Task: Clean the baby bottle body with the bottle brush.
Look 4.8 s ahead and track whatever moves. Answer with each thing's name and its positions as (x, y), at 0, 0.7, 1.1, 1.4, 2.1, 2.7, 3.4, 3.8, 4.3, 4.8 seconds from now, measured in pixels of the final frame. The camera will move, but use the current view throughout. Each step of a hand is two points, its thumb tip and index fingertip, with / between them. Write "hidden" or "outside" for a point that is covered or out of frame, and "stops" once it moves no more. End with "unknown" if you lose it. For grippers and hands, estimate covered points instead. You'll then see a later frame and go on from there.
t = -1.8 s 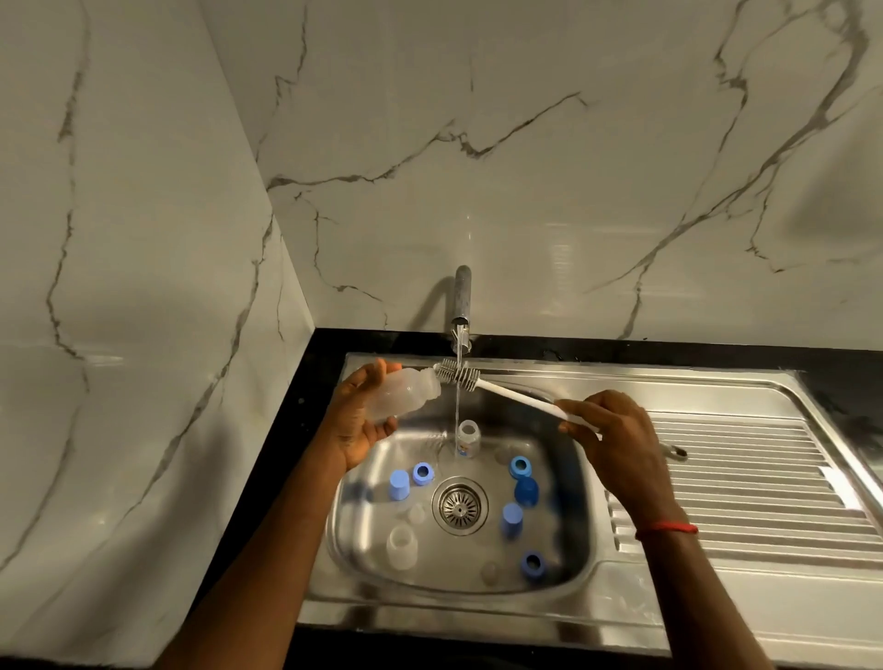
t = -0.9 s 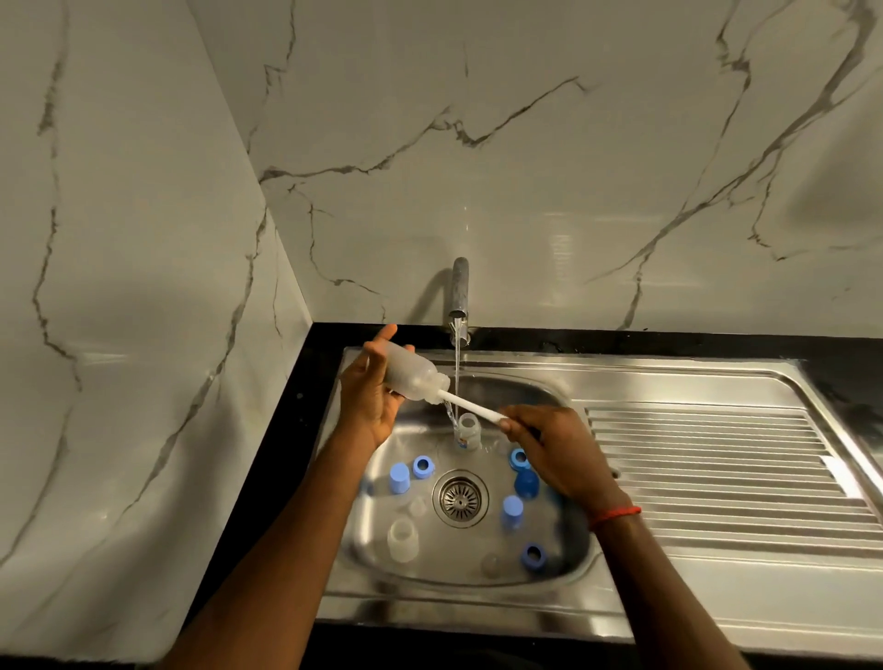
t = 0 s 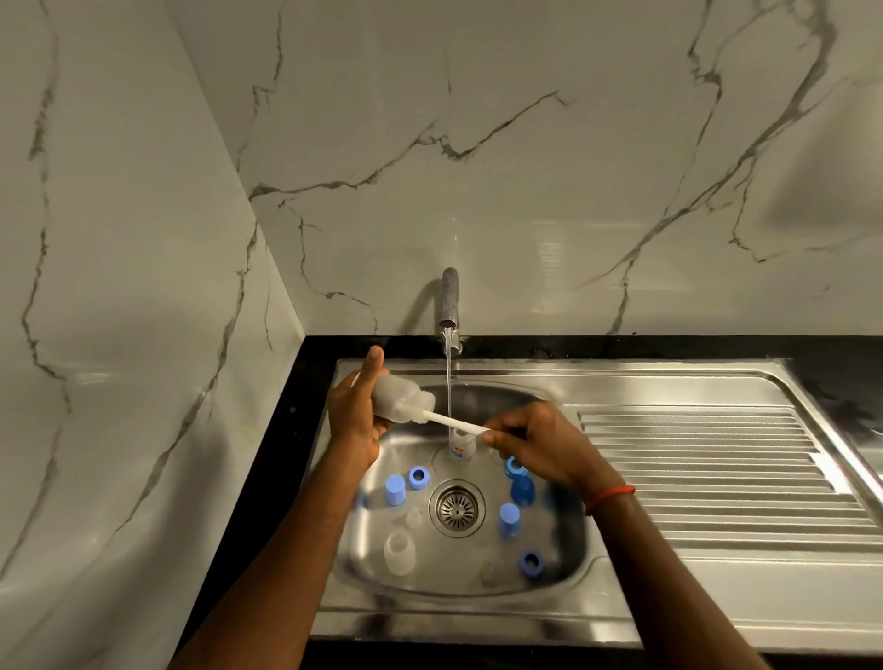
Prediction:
plain frosted baby bottle: (399, 399) (408, 379) (398, 362) (394, 373) (400, 363) (397, 374) (403, 366) (400, 365) (399, 394) (422, 373)
white and grey bottle brush: (483, 431) (503, 418) (492, 418) (495, 409) (478, 420) (490, 430) (474, 440) (495, 411) (504, 426) (529, 388)
left hand: (378, 351)/(385, 373) (391, 364)/(401, 353) (387, 340)/(388, 351) (377, 351)/(381, 360) (376, 346)/(404, 341) (392, 347)/(380, 341) (375, 344)/(386, 336) (396, 345)/(377, 338) (385, 370)/(392, 390) (403, 351)/(405, 375)
right hand: (484, 434)/(483, 441) (492, 419)/(501, 416) (486, 421)/(485, 422) (490, 413)/(495, 417) (479, 411)/(476, 444) (475, 430)/(489, 448) (473, 434)/(463, 460) (486, 415)/(495, 415) (485, 422)/(505, 440) (518, 381)/(528, 384)

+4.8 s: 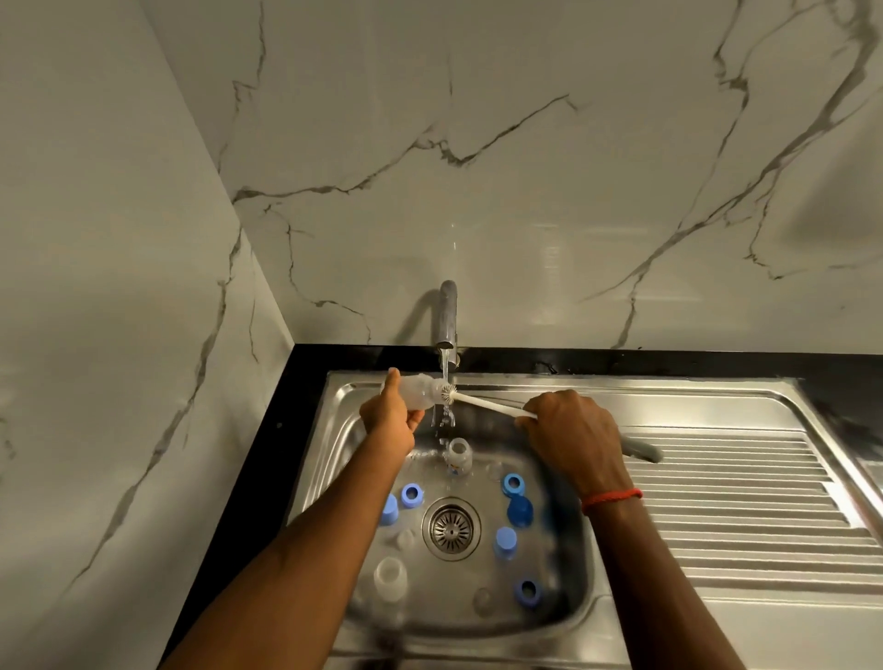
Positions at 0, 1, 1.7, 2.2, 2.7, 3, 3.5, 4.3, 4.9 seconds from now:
plain frosted baby bottle: (417, 392) (401, 426) (381, 416) (385, 417) (390, 438) (390, 428) (360, 428) (384, 428) (395, 428)
white and grey bottle brush: (531, 416) (533, 417) (546, 414) (524, 437) (518, 462) (525, 457) (517, 460) (492, 485) (498, 484)
left hand: (396, 369)/(398, 393) (393, 396)/(396, 409) (362, 392)/(368, 409) (368, 389)/(371, 407) (388, 408)/(386, 420) (373, 395)/(372, 424) (344, 420)/(365, 422) (371, 406)/(396, 402) (384, 404)/(412, 407)
right hand: (520, 409)/(530, 410) (519, 430)/(522, 414) (542, 431)/(548, 406) (505, 454)/(519, 436) (497, 463)/(507, 450) (508, 454)/(521, 447) (519, 468)/(524, 482) (492, 491)/(498, 506) (499, 490)/(502, 503)

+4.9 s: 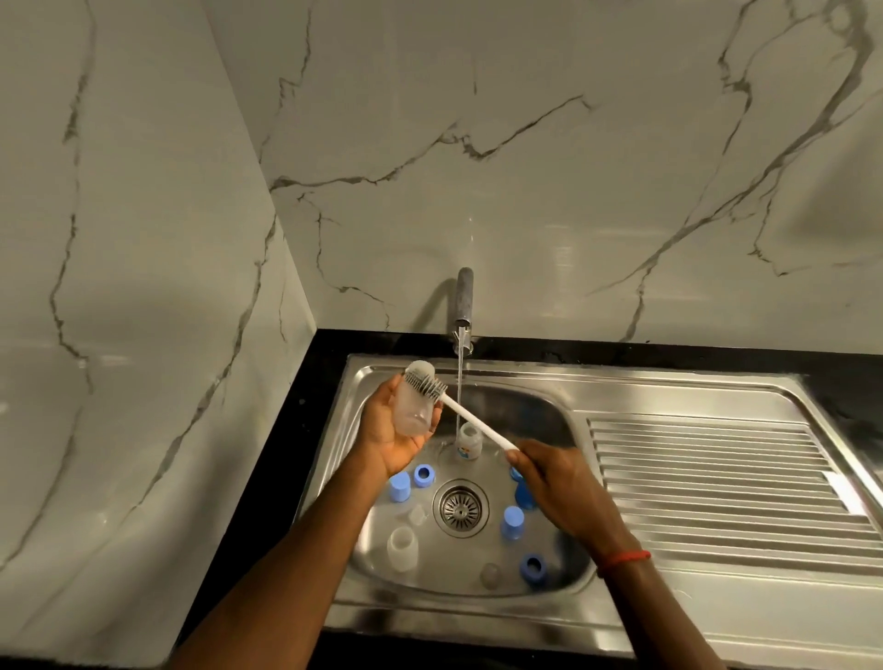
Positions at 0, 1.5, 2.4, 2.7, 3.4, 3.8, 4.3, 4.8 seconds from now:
plain frosted baby bottle: (414, 399) (407, 393) (423, 404) (415, 417) (430, 406) (453, 387) (458, 373) (463, 371)
white and grey bottle brush: (509, 448) (501, 446) (517, 425) (525, 422) (524, 421) (551, 433) (537, 438) (530, 443)
left hand: (404, 375)/(429, 382) (395, 363)/(419, 371) (420, 375)/(448, 390) (418, 387)/(448, 409) (434, 380)/(455, 397) (465, 380)/(461, 361) (469, 381)/(461, 353) (470, 368)/(456, 348)
right hand: (510, 451)/(512, 467) (504, 449)/(502, 465) (520, 429)/(517, 430) (531, 427)/(526, 410) (530, 425)/(525, 430) (560, 440)/(555, 450) (536, 440)/(536, 452) (527, 453)/(529, 460)

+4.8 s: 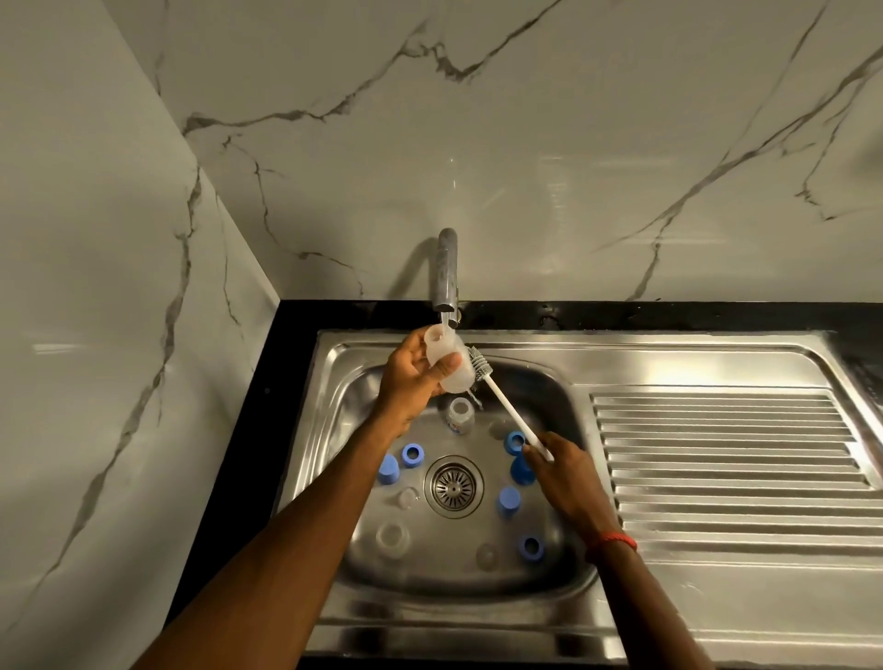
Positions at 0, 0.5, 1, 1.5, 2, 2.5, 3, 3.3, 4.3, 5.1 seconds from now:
plain frosted baby bottle: (448, 358) (446, 362) (452, 366) (457, 366) (444, 366) (449, 363) (439, 389) (447, 405) (543, 438) (665, 435)
white and grey bottle brush: (528, 434) (527, 435) (530, 440) (531, 443) (529, 444) (532, 445) (530, 444) (527, 443) (612, 488) (745, 502)
left hand: (457, 355)/(440, 329) (437, 341)/(463, 370) (461, 368)/(449, 340) (467, 377)/(449, 342) (457, 380)/(445, 339) (460, 384)/(450, 340) (456, 410)/(441, 368) (463, 427)/(448, 389) (541, 459)/(544, 404) (668, 461)/(683, 401)
right hand: (524, 446)/(527, 453) (523, 448)/(527, 454) (528, 451)/(533, 463) (529, 456)/(532, 468) (529, 457)/(530, 466) (530, 458)/(533, 470) (530, 460)/(530, 469) (532, 460)/(531, 473) (615, 507)/(607, 502) (736, 505)/(724, 510)

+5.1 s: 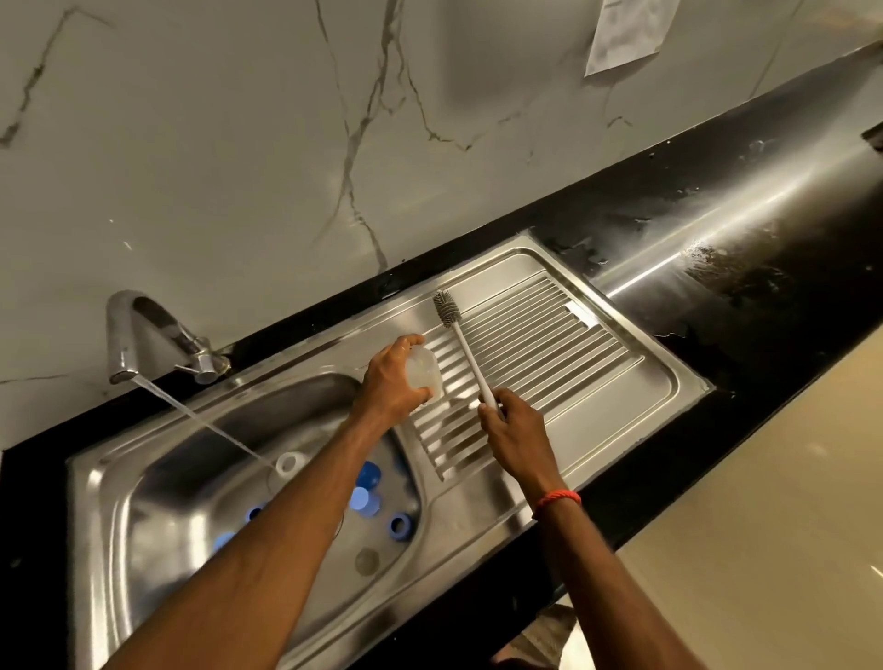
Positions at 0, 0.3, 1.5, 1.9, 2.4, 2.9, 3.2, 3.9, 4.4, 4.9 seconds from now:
white and grey bottle brush: (486, 392) (498, 383) (356, 424) (334, 444) (347, 445) (314, 436) (305, 436) (325, 419) (283, 460) (292, 470)
small clear baby bottle with blue print: (287, 470) (287, 470) (287, 470) (287, 470) (288, 461) (233, 444) (214, 438) (206, 450) (186, 475) (164, 497)
left hand: (431, 393)/(422, 339) (437, 377)/(425, 331) (304, 460)/(278, 432) (294, 479)/(270, 450) (303, 467)/(287, 447) (254, 450)/(227, 430) (240, 445)/(213, 426) (232, 465)/(216, 423) (212, 492)/(202, 446) (192, 513)/(182, 467)
right hand: (479, 399)/(478, 407) (493, 389)/(490, 396) (363, 439)/(362, 440) (341, 454)/(339, 458) (352, 457)/(353, 459) (319, 452)/(320, 450) (311, 449)/(310, 448) (312, 428)/(314, 408) (257, 469)/(278, 456) (285, 481)/(292, 473)

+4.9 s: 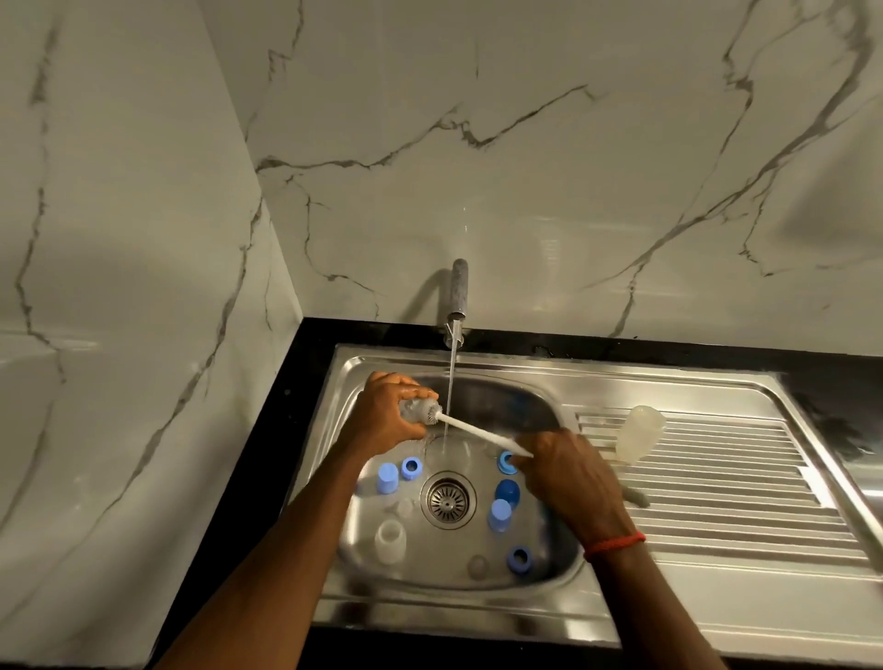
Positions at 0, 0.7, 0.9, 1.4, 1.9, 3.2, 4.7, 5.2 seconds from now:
white and grey bottle brush: (521, 450) (557, 444) (536, 425) (532, 422) (517, 429) (524, 434) (524, 420) (525, 427)
small clear baby bottle with blue print: (418, 410) (386, 395) (395, 399) (402, 394) (412, 399) (420, 416) (417, 398) (411, 406)
left hand: (430, 434)/(435, 397) (401, 415)/(395, 383) (410, 419)/(404, 387) (418, 410)/(411, 384) (432, 393)/(425, 377) (438, 463)/(426, 410) (383, 361)/(407, 379) (377, 364)/(400, 385)
right hand: (513, 455)/(519, 453) (550, 442)/(555, 439) (527, 420)/(536, 423) (520, 423)/(523, 420) (514, 441)/(516, 422) (518, 445)/(520, 424) (522, 437)/(519, 407) (510, 431)/(514, 419)

